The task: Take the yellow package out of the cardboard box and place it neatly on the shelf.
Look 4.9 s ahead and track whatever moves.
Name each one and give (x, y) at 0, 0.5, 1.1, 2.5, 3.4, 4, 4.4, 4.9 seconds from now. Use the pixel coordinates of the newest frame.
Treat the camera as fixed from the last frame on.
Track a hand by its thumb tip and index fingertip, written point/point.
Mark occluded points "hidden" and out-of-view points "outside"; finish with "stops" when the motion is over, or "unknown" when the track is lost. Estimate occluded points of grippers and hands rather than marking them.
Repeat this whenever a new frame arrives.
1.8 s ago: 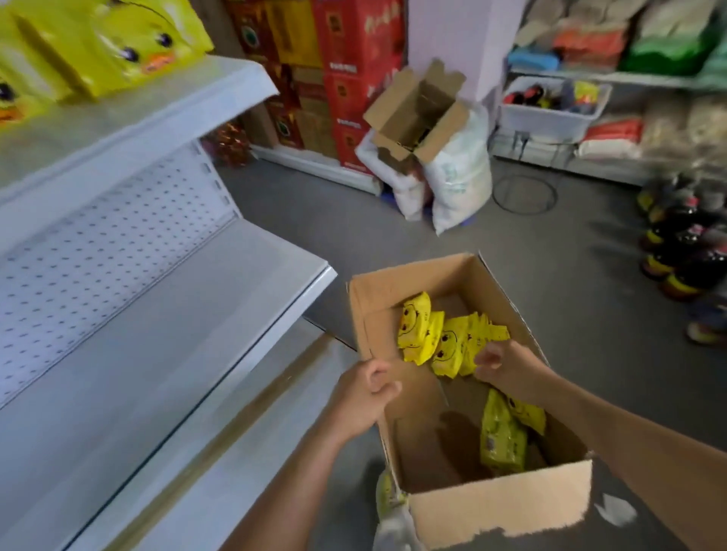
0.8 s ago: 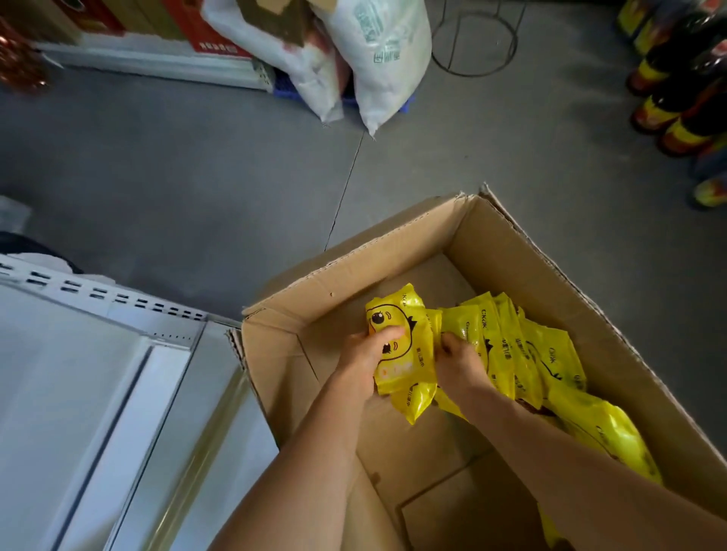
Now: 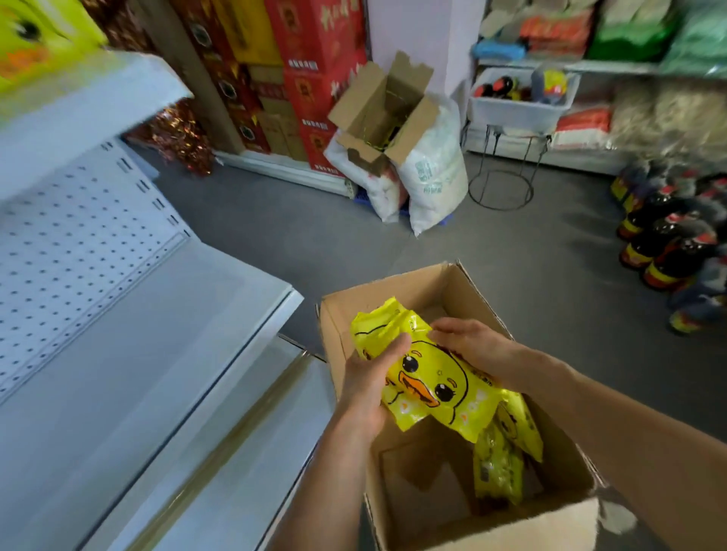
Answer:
yellow duck-print package: (384, 352) (258, 468) outside hidden outside outside outside outside
yellow duck-print package: (441, 381) (347, 430) outside outside hidden outside outside outside
left hand: (414, 339)/(404, 338) (239, 412)/(264, 413) unknown
right hand: (425, 334)/(421, 344) (346, 456)/(344, 395) outside outside outside outside outside outside

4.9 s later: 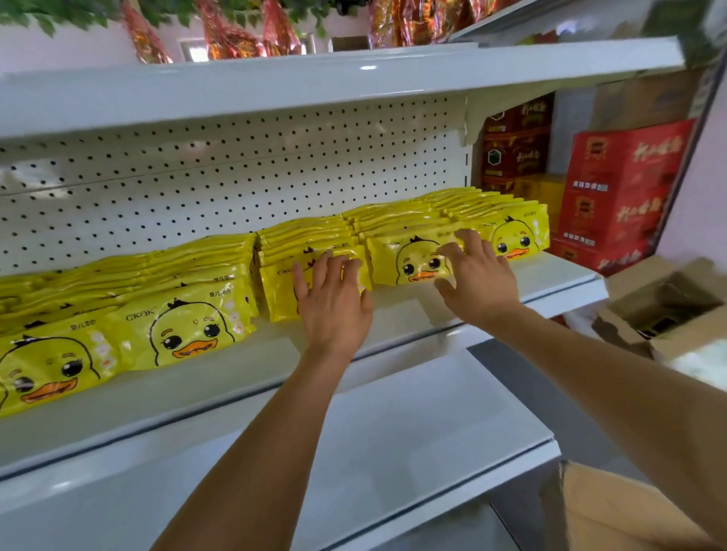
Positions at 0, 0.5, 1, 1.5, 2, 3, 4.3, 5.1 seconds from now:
yellow duck-print package: hidden outside outside outside outside outside (366, 321) (377, 274)
yellow duck-print package: hidden hidden outside outside outside outside (449, 274) (441, 259)
left hand: (364, 294)/(354, 265) (625, 469)/(616, 439) outside outside outside (712, 529)/outside (335, 312)/(333, 302) (277, 280)/(320, 287)
right hand: (438, 279)/(442, 247) outside/(724, 433) outside outside outside outside (443, 285)/(430, 236) (399, 258)/(405, 270)

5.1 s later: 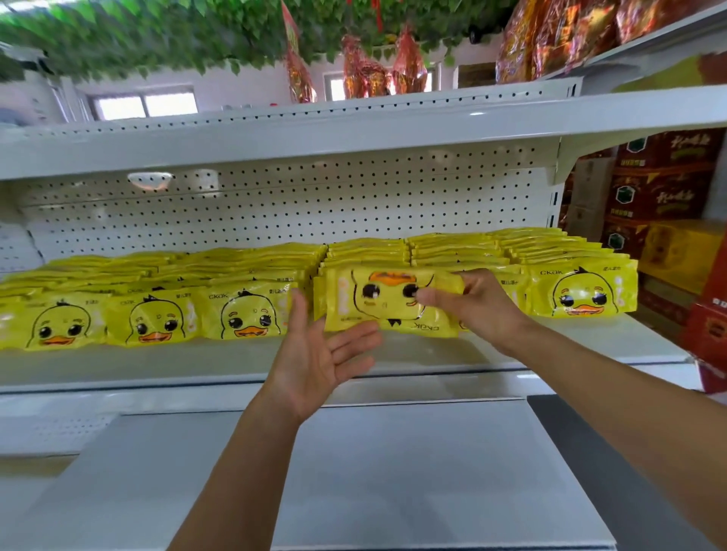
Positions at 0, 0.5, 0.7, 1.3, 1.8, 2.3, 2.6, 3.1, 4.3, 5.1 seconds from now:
yellow duck-print package: (394, 301) (370, 312) (360, 340) (362, 316) (357, 308) stops
left hand: (303, 290)/(346, 303) (315, 279)/(330, 289) (358, 257)/(343, 293) (321, 311)/(306, 305) (337, 323)/(321, 297) (352, 329)/(344, 306) (468, 414)/(461, 386) outside outside outside
right hand: (415, 291)/(420, 303) (386, 328)/(396, 264) (355, 322)/(351, 284) (379, 314)/(397, 314) (394, 312)/(401, 272) (427, 329)/(419, 304) (547, 426)/(530, 386) outside outside outside

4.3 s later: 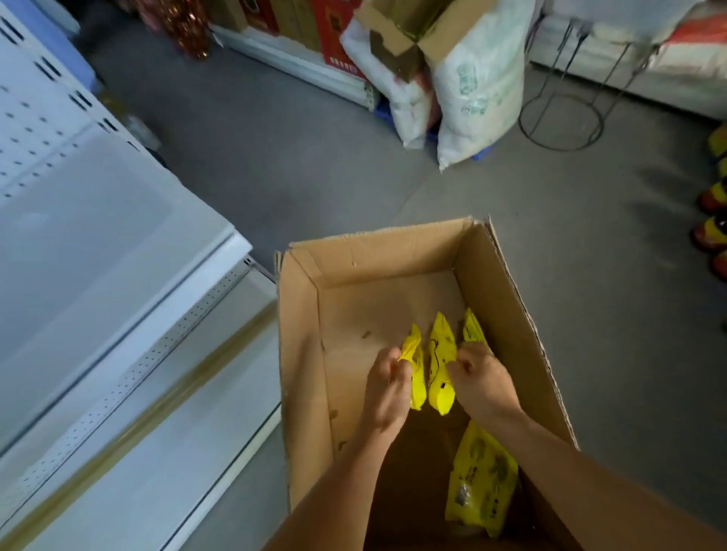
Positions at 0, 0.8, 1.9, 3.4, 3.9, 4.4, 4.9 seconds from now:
yellow duck-print package: (413, 366) outside hidden hidden hidden hidden hidden
yellow duck-print package: (442, 364) outside hidden hidden hidden hidden hidden
left hand: (407, 362)/(411, 365) (218, 521)/(178, 476) unknown
right hand: (455, 363)/(462, 378) (408, 425)/(380, 437) unknown

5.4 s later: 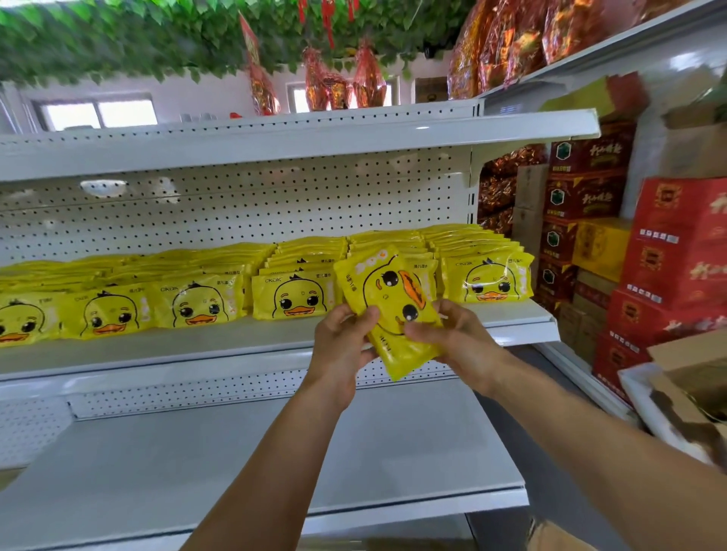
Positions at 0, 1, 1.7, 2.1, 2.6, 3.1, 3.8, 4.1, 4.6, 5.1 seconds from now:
yellow duck-print package: (392, 309) (493, 289) (483, 285) stops
yellow duck-print package: hidden hidden hidden hidden outside outside outside outside outside (414, 550)
left hand: (378, 309)/(379, 306) (451, 271)/(451, 274) (452, 277)/(435, 263) (472, 309)/(455, 283) (579, 514)/(568, 469) outside outside outside outside (381, 535)/(393, 538)
right hand: (403, 329)/(410, 312) (500, 290)/(521, 270) (492, 286)/(527, 257) (540, 312)/(550, 275) outside/(667, 507) outside outside outside outside outside

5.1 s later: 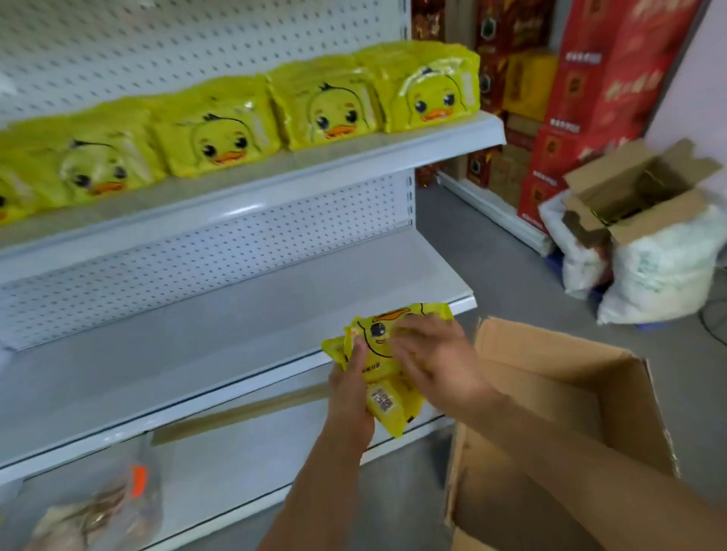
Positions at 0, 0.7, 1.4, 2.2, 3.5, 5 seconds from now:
yellow duck-print package: (381, 392) outside outside outside outside hidden
yellow duck-print package: (394, 337) (61, 456) outside outside outside outside
left hand: (364, 332)/(374, 339) outside/(15, 412) outside outside outside outside
right hand: (396, 346)/(390, 345) outside/(48, 415) outside outside outside outside

